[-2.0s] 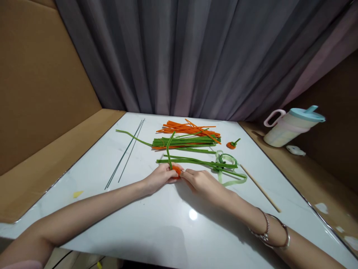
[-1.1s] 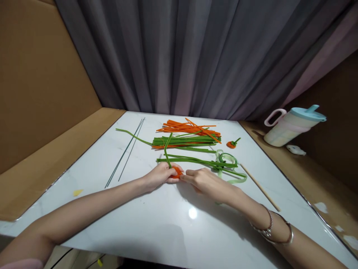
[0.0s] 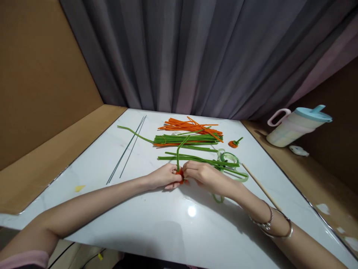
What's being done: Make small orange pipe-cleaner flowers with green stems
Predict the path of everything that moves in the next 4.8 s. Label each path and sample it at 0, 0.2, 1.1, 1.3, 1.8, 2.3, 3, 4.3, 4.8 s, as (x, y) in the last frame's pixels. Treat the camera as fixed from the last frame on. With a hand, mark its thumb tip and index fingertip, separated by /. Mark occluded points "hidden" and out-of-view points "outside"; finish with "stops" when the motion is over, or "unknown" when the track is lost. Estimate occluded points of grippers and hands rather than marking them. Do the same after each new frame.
orange pipe-cleaner flower with green stem: (180, 174) (181, 169) (183, 163) stops
left hand: (183, 180)/(184, 181) (185, 174)/(184, 173) (182, 160)/(188, 157) (184, 164)/(188, 161) (185, 164)/(189, 160) (187, 164)/(188, 163) (184, 163)/(187, 161) (179, 169)/(182, 162) (180, 173)/(187, 160)
right hand: (190, 174)/(186, 182) (192, 170)/(186, 176) (187, 166)/(186, 169) (186, 167)/(185, 169) (186, 167)/(185, 170) (186, 167)/(185, 159) (192, 169)/(186, 176) (184, 164)/(186, 177) (183, 167)/(184, 166)

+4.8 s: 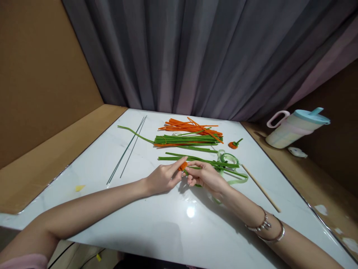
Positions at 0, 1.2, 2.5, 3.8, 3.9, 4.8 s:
orange pipe-cleaner flower with green stem: (183, 166) (184, 165) (184, 179) (186, 179) (186, 179) (187, 172)
left hand: (181, 174)/(188, 161) (180, 171)/(188, 159) (183, 188)/(186, 179) (194, 171)/(188, 172) (194, 170)/(188, 172) (189, 169)/(188, 164)
right hand: (183, 167)/(185, 167) (186, 172)/(185, 176) (188, 183)/(192, 190) (201, 181)/(196, 187) (198, 182)/(197, 188) (195, 173)/(188, 159)

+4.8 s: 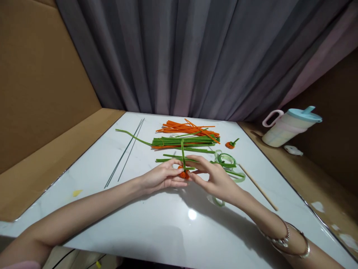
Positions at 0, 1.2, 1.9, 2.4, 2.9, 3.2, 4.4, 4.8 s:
orange pipe-cleaner flower with green stem: (184, 173) (183, 201) (188, 182) (189, 178) (187, 178) (188, 180) (190, 181) (190, 184)
left hand: (186, 170)/(184, 165) (184, 203)/(194, 205) (186, 179)/(188, 175) (187, 175)/(186, 176) (186, 173)/(183, 171) (184, 180)/(184, 174) (188, 183)/(188, 180) (187, 183)/(187, 184)
right hand: (191, 174)/(185, 161) (186, 206)/(185, 203) (188, 192)/(187, 180) (191, 175)/(190, 183) (192, 182)/(193, 173) (190, 186)/(187, 176) (190, 185)/(188, 178) (192, 186)/(187, 181)

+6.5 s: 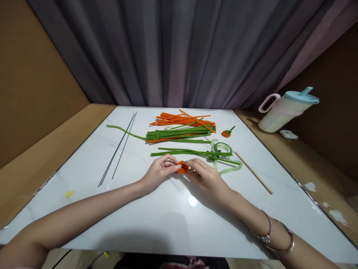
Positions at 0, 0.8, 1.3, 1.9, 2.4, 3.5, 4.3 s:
orange pipe-cleaner flower with green stem: (182, 167) (185, 171) (184, 174) (184, 174) (186, 173) (185, 168) (181, 173)
left hand: (181, 166)/(177, 164) (177, 170)/(181, 171) (177, 175)/(182, 175) (177, 176)/(181, 177) (177, 177)/(184, 176) (180, 175)/(181, 171) (179, 177)/(179, 171)
right hand: (187, 172)/(182, 167) (192, 172)/(187, 175) (191, 175)/(186, 178) (192, 175)/(188, 180) (197, 172)/(190, 179) (196, 171)/(187, 172) (190, 175)/(180, 174)

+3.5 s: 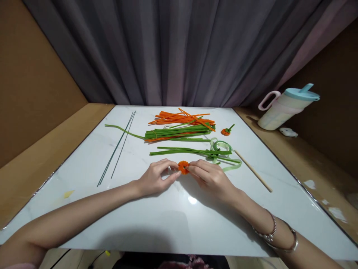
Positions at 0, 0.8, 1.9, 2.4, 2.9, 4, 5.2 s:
left hand: (179, 173)/(180, 170) (178, 176)/(177, 170) (178, 175)/(177, 173) (182, 171)/(184, 162) (179, 163)/(178, 162) (179, 163)/(178, 164) (180, 160)/(181, 164)

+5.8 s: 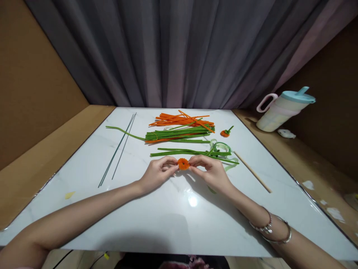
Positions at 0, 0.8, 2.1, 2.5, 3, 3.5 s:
orange pipe-cleaner flower with green stem: (183, 164) (182, 166) (183, 171) (184, 176) (191, 130) (192, 118)
left hand: (179, 167)/(179, 164) (176, 170)/(179, 168) (172, 172)/(181, 167) (177, 175)/(183, 174) (189, 135)/(193, 125) (181, 126)/(191, 112)
right hand: (189, 166)/(189, 165) (188, 168)/(188, 167) (194, 172)/(182, 169) (187, 176)/(181, 174) (201, 131)/(194, 129) (202, 122)/(196, 118)

